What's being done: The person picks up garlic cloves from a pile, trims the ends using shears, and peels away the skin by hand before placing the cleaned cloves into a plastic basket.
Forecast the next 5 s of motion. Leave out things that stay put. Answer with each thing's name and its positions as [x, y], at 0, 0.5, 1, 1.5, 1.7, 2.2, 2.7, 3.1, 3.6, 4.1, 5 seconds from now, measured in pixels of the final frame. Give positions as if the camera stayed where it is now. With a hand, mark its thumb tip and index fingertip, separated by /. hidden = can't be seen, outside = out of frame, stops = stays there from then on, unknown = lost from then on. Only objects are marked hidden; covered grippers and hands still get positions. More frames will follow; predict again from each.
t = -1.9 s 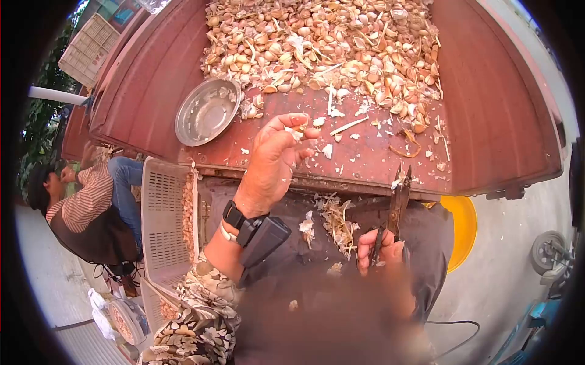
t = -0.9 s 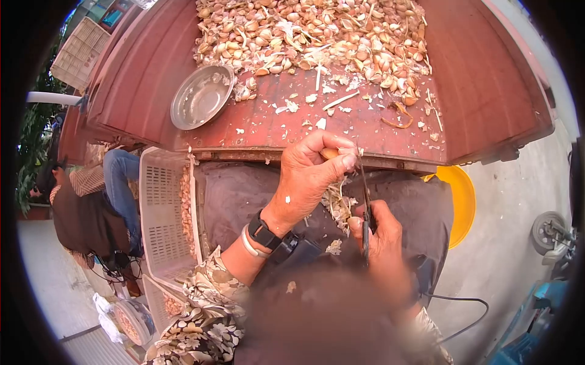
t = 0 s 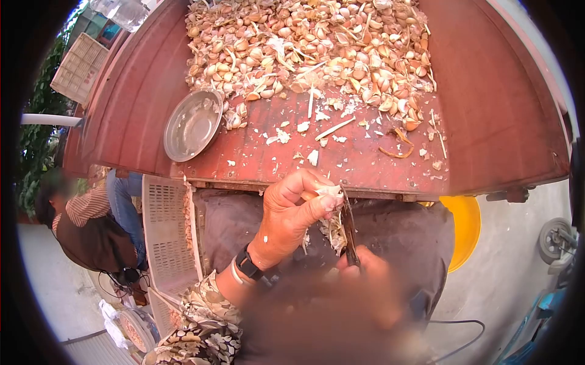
dark metal shears: [350, 233] [369, 223] [370, 221] [364, 229] [359, 240] [357, 244] [384, 223] [369, 223] [352, 245] [393, 231] [400, 257]
tan garlic clove: hidden hidden hidden [329, 176] [329, 198] [330, 205] hidden hidden hidden hidden hidden
pale garlic clove: hidden hidden hidden hidden hidden hidden hidden [295, 130] [326, 205] [334, 230] [353, 273]
left hand: [335, 202]/[327, 202] [161, 208]/[154, 182] [294, 114]/[292, 109] [330, 183]/[335, 167] [330, 208]/[337, 195] [332, 207]/[337, 202] [282, 119]/[283, 119] [297, 134]/[298, 129] [327, 215]/[325, 203] [327, 233]/[337, 218] [339, 272]/[341, 271]
right hand: [341, 266]/[345, 270] [360, 260]/[343, 261] [359, 251]/[347, 256] [342, 255]/[365, 251] [338, 262]/[367, 259] [342, 265]/[360, 268] [370, 250]/[358, 246] [349, 252]/[354, 250] [334, 266]/[352, 265] [367, 248]/[365, 248] [358, 274]/[366, 270]

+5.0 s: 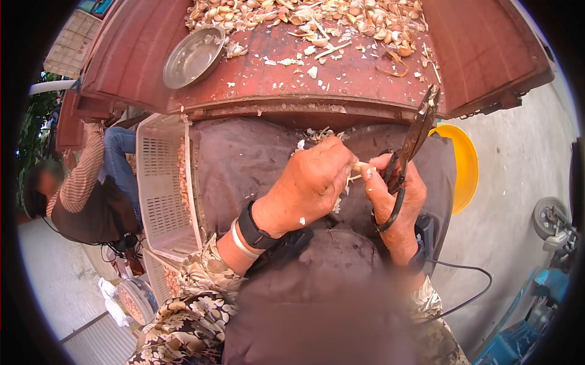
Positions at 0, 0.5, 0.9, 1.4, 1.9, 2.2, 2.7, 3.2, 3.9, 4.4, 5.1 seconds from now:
dark metal shears: [408, 149] [399, 147] [399, 152] [513, 186] [389, 143] [397, 138] [366, 150] [355, 160] [346, 177] [406, 141] [415, 139]
pale garlic clove: [360, 168] [354, 166] [361, 182] [464, 181] hidden hidden hidden hidden hidden hidden hidden
pinkish white garlic clove: [320, 42] [320, 42] [320, 42] [320, 42] [320, 42] [323, 54] [331, 87] [320, 114] [307, 125] hidden hidden
curved brown garlic stem: [396, 73] [396, 73] [396, 73] [396, 73] [396, 73] [396, 73] [396, 73] [396, 73] [396, 73] [396, 73] [373, 80]
left hand: [345, 167]/[347, 164] [341, 162]/[339, 168] [348, 178]/[346, 182] [335, 171]/[338, 167] [189, 126]/[190, 115] [319, 42]/[316, 38] [319, 89]/[331, 80] [319, 124]/[330, 106] [308, 126]/[326, 121] [157, 143]/[164, 121] [382, 59]/[388, 51]
right hand: [366, 169]/[374, 165] [358, 172]/[359, 165] [362, 176]/[364, 171] [490, 183]/[497, 175] [355, 173]/[363, 164] [365, 164]/[371, 160] [345, 175]/[364, 170] [338, 189]/[367, 180] [334, 197]/[348, 199] [412, 166]/[368, 167] [410, 158]/[382, 157]

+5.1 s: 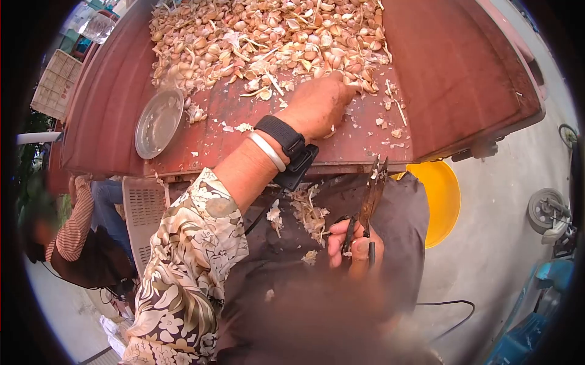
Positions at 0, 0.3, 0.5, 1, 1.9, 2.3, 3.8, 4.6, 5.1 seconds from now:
dark metal shears: [367, 210] [344, 222] [326, 220] [319, 228] [280, 255] [277, 258] [317, 219] [312, 215] [321, 218]
tan garlic clove: hidden [296, 135] [289, 187] [283, 196] [235, 238] [231, 239] hidden hidden hidden
pale garlic clove: hidden hidden hidden hidden hidden hidden hidden [257, 107] [284, 104]
curved brown garlic stem: [326, 142] [313, 150] [309, 157] stops
left hand: [337, 113]/[343, 102] [297, 136]/[301, 127] [289, 190]/[296, 177] [284, 199]/[291, 188] [231, 246]/[233, 229] [230, 244]/[232, 231] [255, 92]/[258, 75] [256, 108]/[261, 104] [285, 108]/[290, 102]
right hand: [357, 238]/[336, 229] [322, 235]/[337, 229] [307, 243]/[334, 229] [301, 252]/[331, 251] [269, 283]/[292, 257] [266, 288]/[297, 273] [299, 248]/[305, 246] [295, 244]/[302, 242] [302, 241]/[310, 240]

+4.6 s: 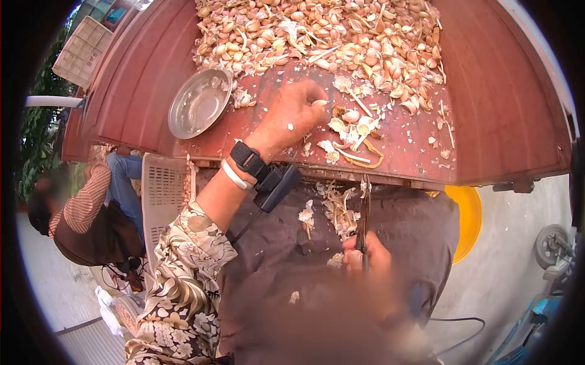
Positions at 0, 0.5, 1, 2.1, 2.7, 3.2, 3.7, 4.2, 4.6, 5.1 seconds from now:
dark metal shears: [363, 224] [371, 227] [360, 242] [378, 230] [373, 235] [397, 231] [395, 230] [393, 227] stops
pale garlic clove: [319, 104] [351, 107] [337, 202] [171, 199] hidden hidden hidden hidden hidden hidden
left hand: [319, 105]/[324, 102] [353, 112]/[356, 106] [342, 211]/[344, 196] [154, 208]/[152, 197] [217, 209]/[237, 190] [336, 138]/[348, 127] [364, 124]/[370, 117] [210, 182]/[212, 165] [365, 128]/[374, 108] [407, 95]/[419, 78]
right hand: [345, 251]/[347, 248] [351, 248]/[355, 247] [338, 256]/[359, 255] [365, 248]/[355, 254] [360, 254]/[353, 255] [378, 250]/[371, 251] [375, 251]/[371, 251] [374, 247]/[368, 248] [377, 245]/[370, 246] [371, 249]/[368, 247]

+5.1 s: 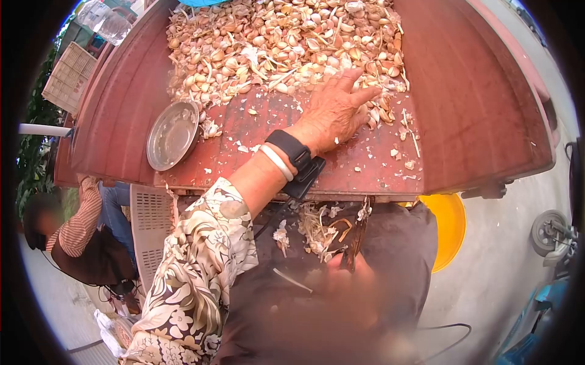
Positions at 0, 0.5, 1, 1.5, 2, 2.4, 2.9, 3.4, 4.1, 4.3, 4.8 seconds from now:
dark metal shears: [356, 242] [357, 243] [350, 240] [360, 242] [363, 252] [321, 267] [316, 269] [334, 250] [337, 244] stops
white garlic clove: hidden [269, 129] [292, 172] [319, 224] [322, 269] [283, 238] [282, 242] [156, 234] hidden hidden hidden
papery pink garlic clove: hidden hidden hidden [267, 131] [267, 131] [267, 131] [267, 131] [267, 131] [281, 128] [276, 156] hidden
left hand: [361, 111]/[372, 91] [226, 119]/[228, 104] [263, 133]/[267, 122] [317, 228]/[323, 219] [324, 273]/[323, 268] [280, 241]/[290, 226] [278, 245]/[284, 238] [159, 242]/[154, 225] [283, 132]/[287, 129] [268, 161]/[279, 152] [304, 139]/[297, 133]
right hand: [332, 267]/[331, 264] [334, 270]/[332, 268] [329, 262]/[328, 262] [324, 264]/[335, 255] [324, 267]/[333, 262] [305, 287]/[329, 272] [303, 290]/[319, 287] [342, 267]/[305, 273] [331, 273]/[316, 265] [324, 271]/[315, 267] [320, 269]/[318, 263]

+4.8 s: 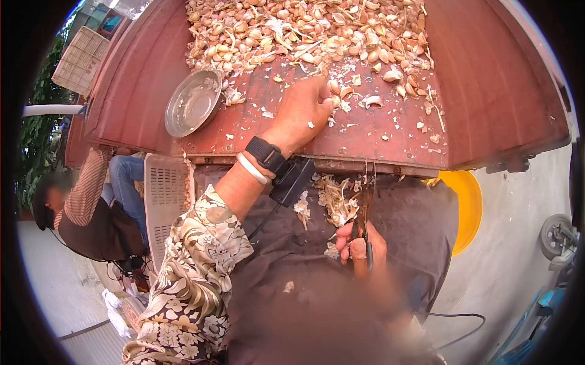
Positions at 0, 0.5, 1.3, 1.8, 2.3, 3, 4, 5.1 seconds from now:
dark metal shears: [364, 210] [359, 220] [353, 225] [376, 211] [362, 216] [371, 214] [344, 226] [355, 215]
yellowish garlic clove: hidden [332, 110] [332, 110] [338, 139] [345, 175] hidden hidden hidden
tan garlic clove: hidden hidden hidden hidden hidden hidden [314, 193] [325, 173]
left hand: [331, 105]/[325, 99] [336, 188]/[339, 179] [333, 188]/[336, 183] [338, 103]/[335, 97] [338, 166]/[352, 164] [278, 92]/[281, 83] [317, 202]/[317, 187] [323, 168]/[338, 164]
right hand: [347, 237]/[343, 232] [335, 247]/[364, 243] [332, 249]/[356, 245] [354, 236]/[355, 234] [342, 238]/[363, 238] [348, 235]/[358, 229] [325, 253]/[356, 245] [331, 240]/[357, 237]

